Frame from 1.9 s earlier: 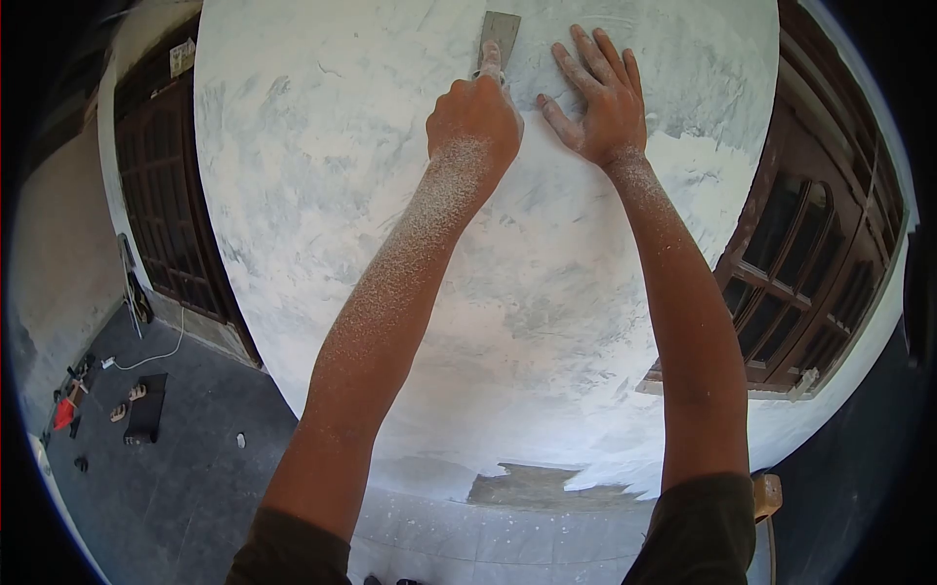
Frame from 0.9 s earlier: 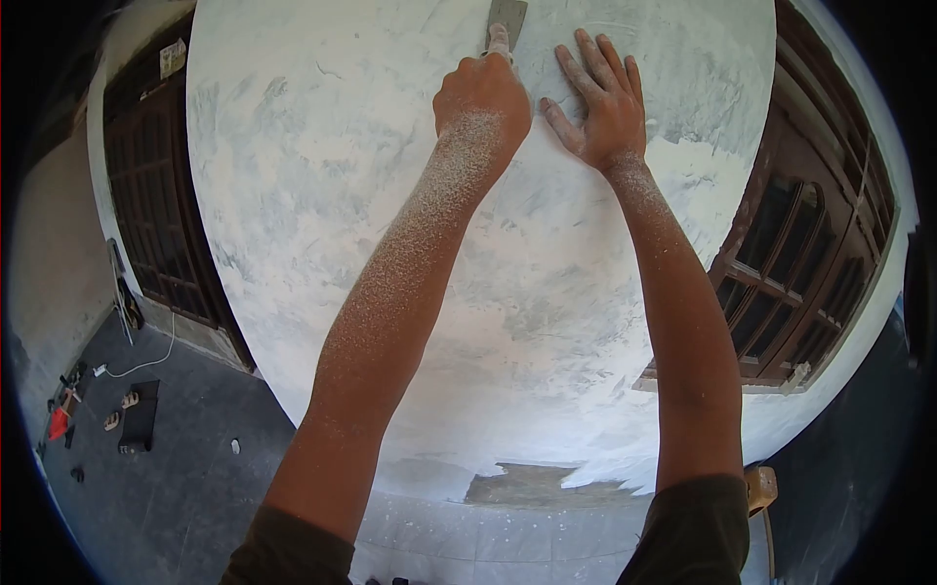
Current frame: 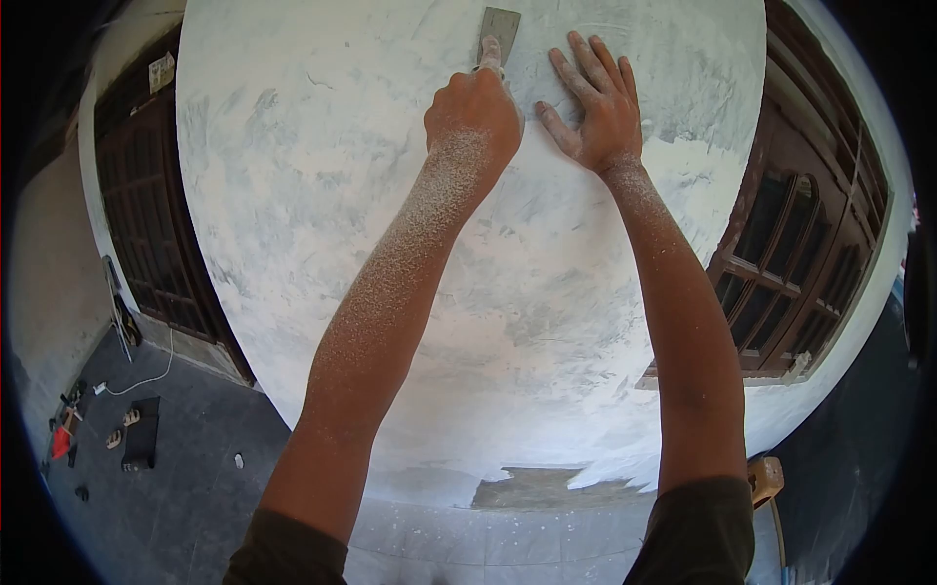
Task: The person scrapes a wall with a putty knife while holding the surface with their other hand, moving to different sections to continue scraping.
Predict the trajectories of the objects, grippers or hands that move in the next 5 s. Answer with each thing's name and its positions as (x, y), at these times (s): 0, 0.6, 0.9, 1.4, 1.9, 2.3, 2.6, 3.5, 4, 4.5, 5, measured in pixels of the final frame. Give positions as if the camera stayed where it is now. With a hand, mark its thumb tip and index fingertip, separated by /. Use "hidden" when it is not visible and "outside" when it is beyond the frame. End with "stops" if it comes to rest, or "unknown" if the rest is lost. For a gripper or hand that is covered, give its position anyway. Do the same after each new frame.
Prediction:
metal putty knife with dark handle: (495, 56) (499, 22) (501, 21) (498, 26) (496, 64) (499, 66) (498, 39) (487, 84) (491, 77) (495, 41) (494, 39)
left hand: (500, 93)/(481, 55) (505, 68)/(489, 26) (513, 63)/(493, 21) (501, 74)/(484, 28) (506, 92)/(485, 48) (504, 100)/(484, 54) (507, 83)/(490, 36) (499, 114)/(481, 68) (495, 110)/(481, 62) (499, 86)/(484, 41) (502, 83)/(484, 38)

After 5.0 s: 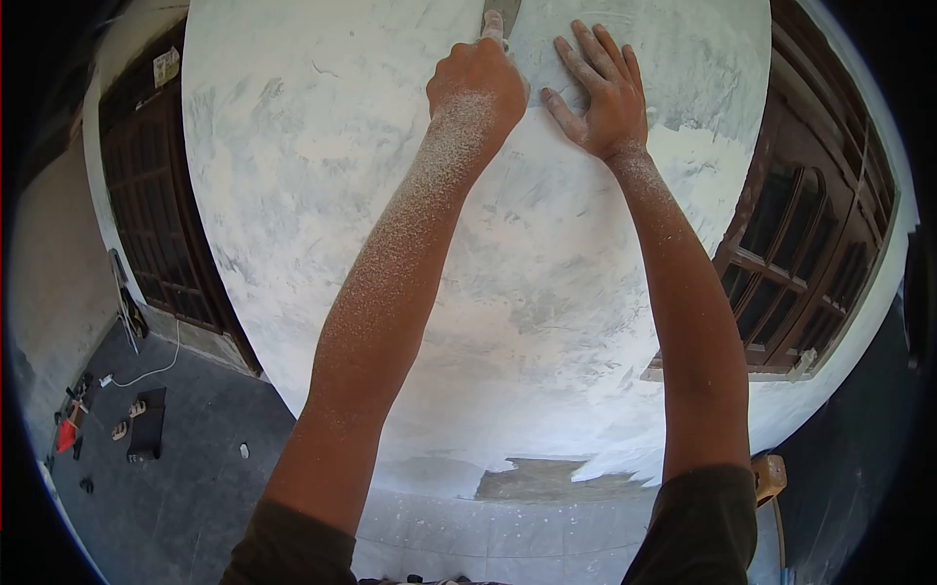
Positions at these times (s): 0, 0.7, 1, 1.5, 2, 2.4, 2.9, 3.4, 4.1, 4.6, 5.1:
metal putty knife with dark handle: (498, 26) (496, 36) (496, 67) (497, 11) outside outside (492, 65) (484, 93) (487, 70) (497, 97) (497, 78)
left hand: (506, 69)/(488, 26) (508, 68)/(488, 27) (507, 91)/(487, 48) (507, 54)/(488, 17) (510, 32)/outside (508, 37)/outside (500, 92)/(483, 48) (497, 121)/(477, 81) (494, 106)/(480, 59) (504, 118)/(487, 73) (506, 104)/(488, 59)

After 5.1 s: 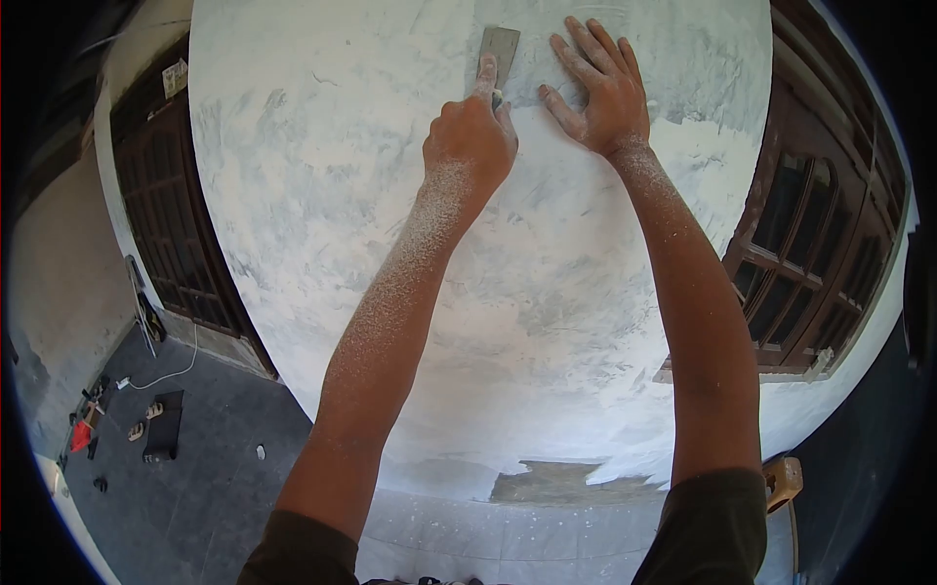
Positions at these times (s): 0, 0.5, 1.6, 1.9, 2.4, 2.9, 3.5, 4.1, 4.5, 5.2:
metal putty knife with dark handle: (492, 79) (486, 13) (486, 64) (489, 70) (490, 79) (484, 18) (487, 61) (484, 1) (485, 8) (485, 47)
left hand: (502, 104)/(482, 61) (496, 53)/(478, 12) (497, 94)/(477, 47) (500, 95)/(479, 49) (497, 108)/(480, 62) (499, 54)/(473, 12) (498, 85)/(477, 41) (496, 48)/(476, 6) (493, 55)/(475, 12) (497, 83)/(475, 36)

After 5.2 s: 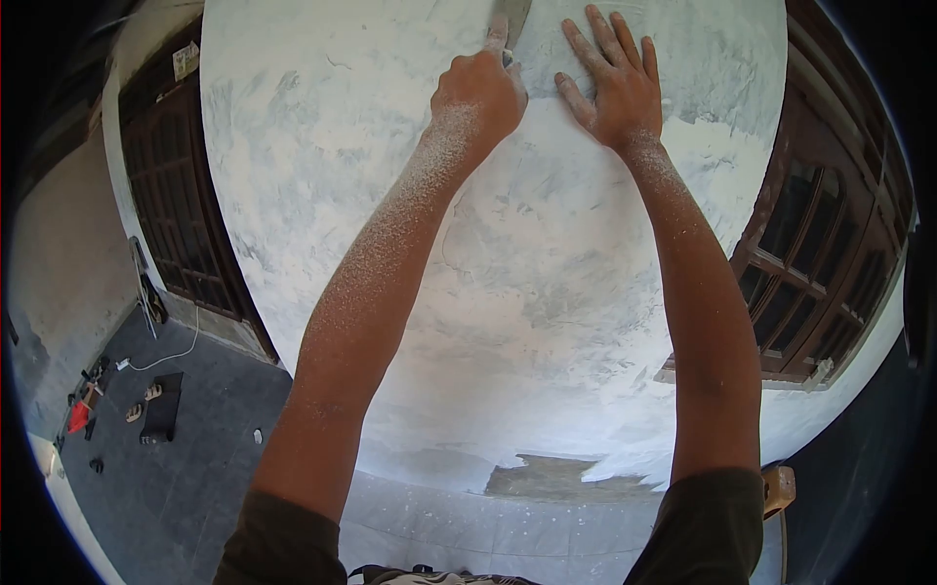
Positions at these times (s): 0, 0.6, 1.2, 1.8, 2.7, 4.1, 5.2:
metal putty knife with dark handle: (502, 37) (497, 65) (497, 71) (500, 39) (503, 77) (506, 21) (497, 101)
left hand: (512, 73)/(492, 26) (505, 104)/(489, 52) (505, 100)/(488, 50) (511, 74)/(491, 27) (513, 97)/(497, 48) (515, 62)/(493, 14) (506, 134)/(490, 83)

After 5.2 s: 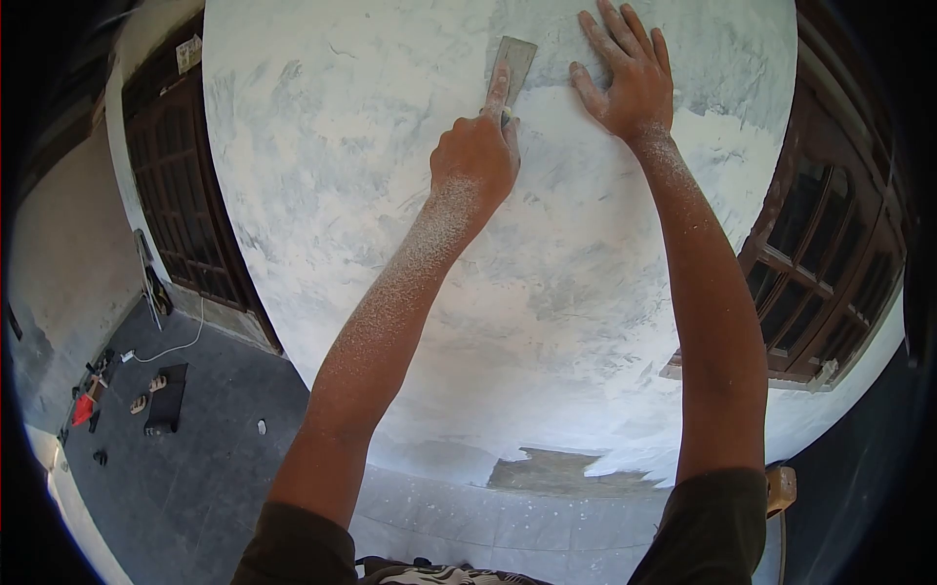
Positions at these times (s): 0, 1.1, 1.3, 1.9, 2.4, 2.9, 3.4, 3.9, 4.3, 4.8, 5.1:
metal putty knife with dark handle: (504, 89) (513, 6) (515, 58) (510, 1) (510, 1) (513, 36) (510, 57) (511, 44) (507, 33) (513, 25) (510, 48)
left hand: (513, 123)/(496, 71) (527, 46)/(501, 1) (528, 83)/(503, 32) (520, 44)/outside (525, 43)/outside (524, 70)/(498, 17) (520, 81)/(497, 26) (518, 73)/(496, 21) (520, 60)/(495, 11) (524, 57)/(496, 8) (522, 79)/(494, 28)

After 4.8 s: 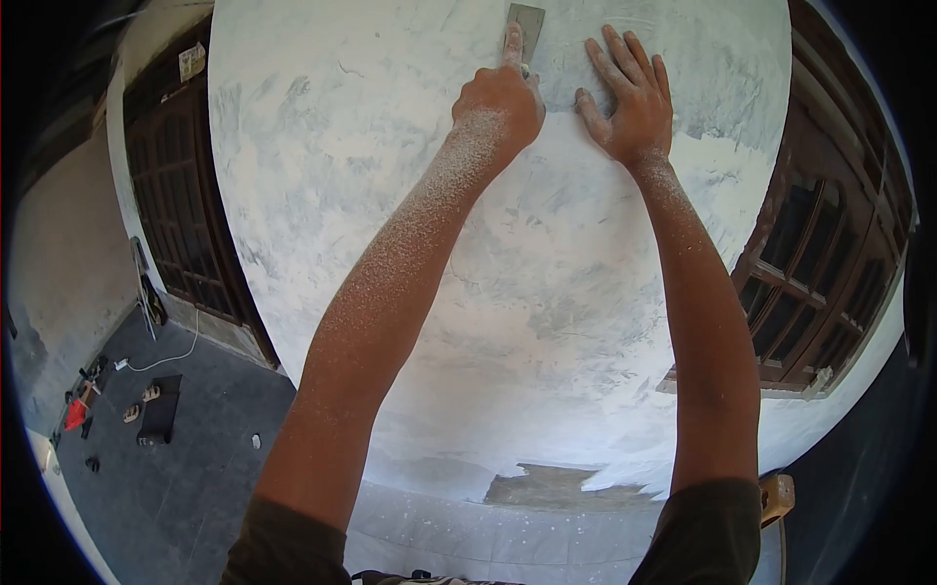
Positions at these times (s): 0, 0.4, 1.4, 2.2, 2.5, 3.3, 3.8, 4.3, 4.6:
metal putty knife with dark handle: (520, 50) (517, 73) (506, 140) (513, 116) (513, 119) (507, 161) (478, 175) (479, 149) (476, 158)
left hand: (530, 83)/(504, 33) (528, 105)/(501, 53) (520, 167)/(493, 114) (526, 155)/(503, 94) (521, 182)/(500, 95) (442, 97)/(429, 50) (461, 111)/(435, 50) (465, 110)/(429, 45) unknown

